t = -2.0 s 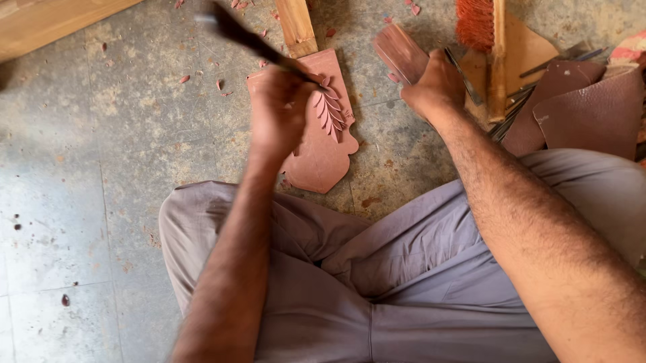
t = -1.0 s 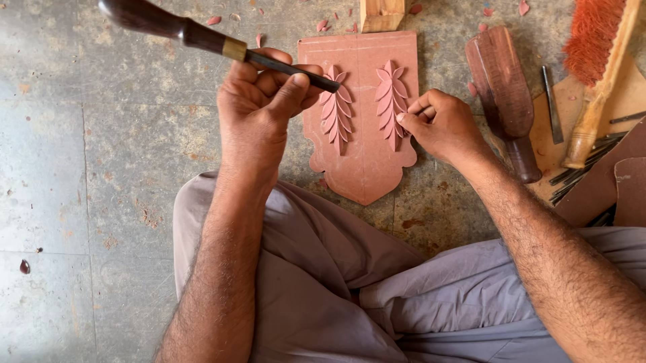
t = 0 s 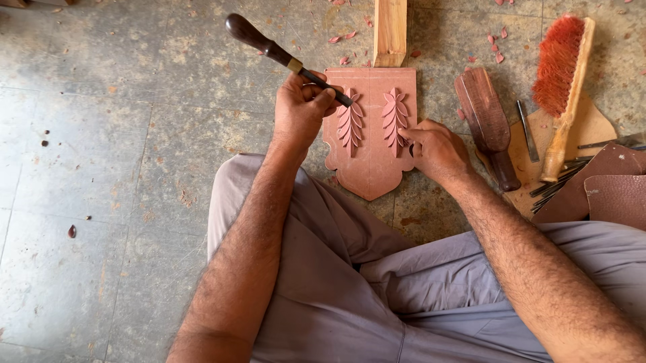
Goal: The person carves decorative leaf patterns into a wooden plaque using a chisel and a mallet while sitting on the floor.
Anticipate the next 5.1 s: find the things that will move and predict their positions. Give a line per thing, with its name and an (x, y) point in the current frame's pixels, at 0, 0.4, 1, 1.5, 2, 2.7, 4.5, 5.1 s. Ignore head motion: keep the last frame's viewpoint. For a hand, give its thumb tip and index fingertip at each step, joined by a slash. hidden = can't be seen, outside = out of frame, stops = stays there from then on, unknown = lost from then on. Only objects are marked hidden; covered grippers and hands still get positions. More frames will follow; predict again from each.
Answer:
chisel with dark wooden handle: (290, 63) (291, 64) (295, 64) (298, 63) (299, 70) (321, 118) (362, 117) (368, 120)
wooden mallet: (488, 126) (488, 126) (488, 126) (488, 126) (488, 126) (488, 126) hidden (433, 84)
left hand: (327, 89)/(323, 80) (328, 91)/(322, 82) (332, 95)/(325, 84) (335, 95)/(329, 85) (332, 101)/(327, 91) (364, 124)/(357, 122) (383, 135)/(381, 127) (385, 135)/(385, 130)
right hand: (415, 153)/(402, 138) (421, 148)/(404, 133) (412, 150)/(397, 121) (416, 154)/(400, 126) (419, 158)/(402, 134) (444, 127)/(444, 130) unknown

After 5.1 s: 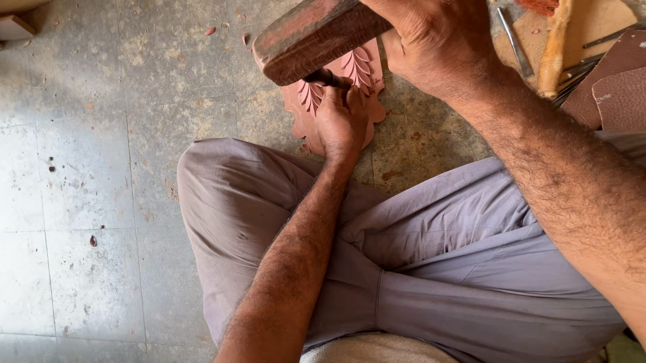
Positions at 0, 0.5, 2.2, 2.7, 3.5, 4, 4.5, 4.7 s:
chisel with dark wooden handle: (327, 78) (322, 66) (330, 67) (330, 76) (311, 84) (311, 82) (315, 77) (319, 73)
wooden mallet: (338, 30) (358, 6) hidden outside outside outside outside outside

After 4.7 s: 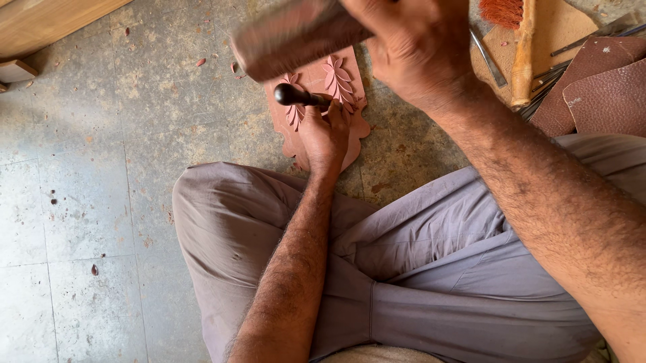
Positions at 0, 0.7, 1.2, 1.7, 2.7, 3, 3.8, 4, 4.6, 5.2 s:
chisel with dark wooden handle: (305, 98) (307, 94) (346, 126) (398, 128) (390, 144) (391, 136) (389, 135) (389, 133) (388, 120) (388, 127)
wooden mallet: (318, 30) (380, 21) (385, 88) stops
left hand: (334, 104)/(334, 103) (331, 102)/(328, 98) (341, 110)/(343, 91) (346, 123)/(331, 117) (366, 121)/(373, 128) (366, 119)/(373, 130) stops
right hand: (369, 17)/outside (394, 38)/outside (395, 76)/(422, 78) (405, 150)/(412, 145) (389, 154)/(394, 136) (393, 148)/(397, 131) (388, 148)/(392, 127) (388, 147)/(392, 126) (392, 135)/(392, 116) (389, 139)/(390, 119)

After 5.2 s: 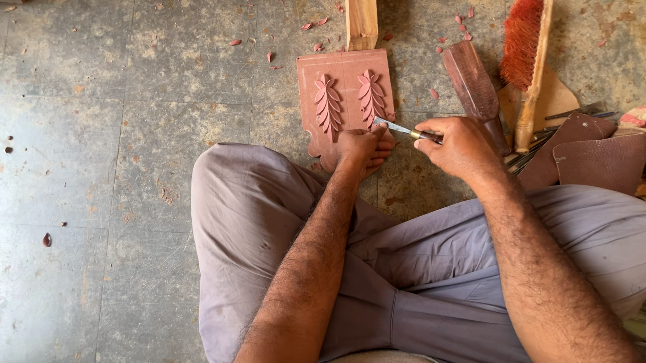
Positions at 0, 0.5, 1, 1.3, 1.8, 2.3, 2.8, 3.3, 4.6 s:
chisel with dark wooden handle: (417, 134) (412, 114) (442, 113) (443, 113) (419, 142) stops
left hand: (384, 124)/(384, 141) (383, 118)/(383, 140) (377, 138)/(367, 110) (378, 142)/(366, 117) (391, 130)/(396, 138) stops
right hand: (418, 144)/(419, 128) (412, 126)/(412, 116) (444, 126)/(446, 111) (444, 126)/(448, 112) (419, 149)/(423, 136) (418, 154)/(417, 135) stops

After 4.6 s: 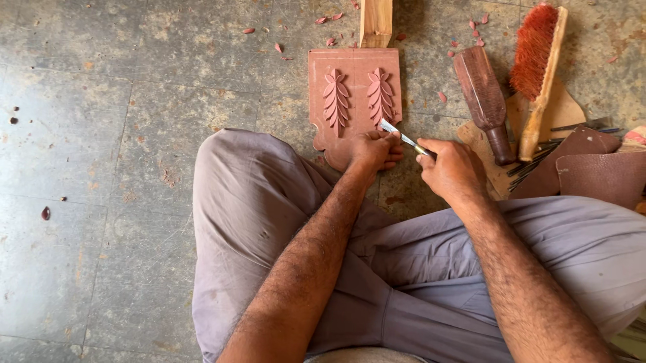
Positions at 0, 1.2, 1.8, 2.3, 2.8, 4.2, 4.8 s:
chisel with dark wooden handle: (420, 149) (420, 146) (420, 142) (430, 139) (420, 146) (422, 128) (427, 97)
left hand: (398, 132)/(397, 141) (400, 132)/(399, 143) (398, 131)/(398, 140) (385, 145)/(379, 120) (397, 132)/(398, 140) (395, 124)/(396, 134) (392, 132)/(386, 124)
right hand: (418, 162)/(420, 143) (420, 157)/(420, 140) (419, 155)/(420, 135) (428, 152)/(433, 133) (420, 156)/(422, 139) (426, 139)/(423, 126) (429, 116)/(428, 104)

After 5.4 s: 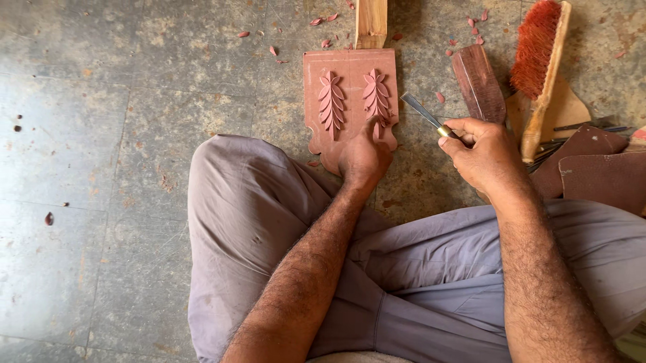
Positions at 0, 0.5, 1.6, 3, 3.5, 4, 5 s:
chisel with dark wooden handle: (444, 130) (446, 127) (455, 123) (348, 74) (255, 35) (264, 40) (377, 85)
left hand: (373, 144)/(372, 115) (377, 123)/(364, 126) (356, 140)/(366, 122) (354, 94)/(363, 98) (268, 63)/(270, 46) (279, 61)/(286, 56) (376, 116)/(382, 101)
right hand: (441, 140)/(443, 125) (443, 136)/(446, 123) (451, 135)/(454, 123) (501, 102)/(508, 84) unknown

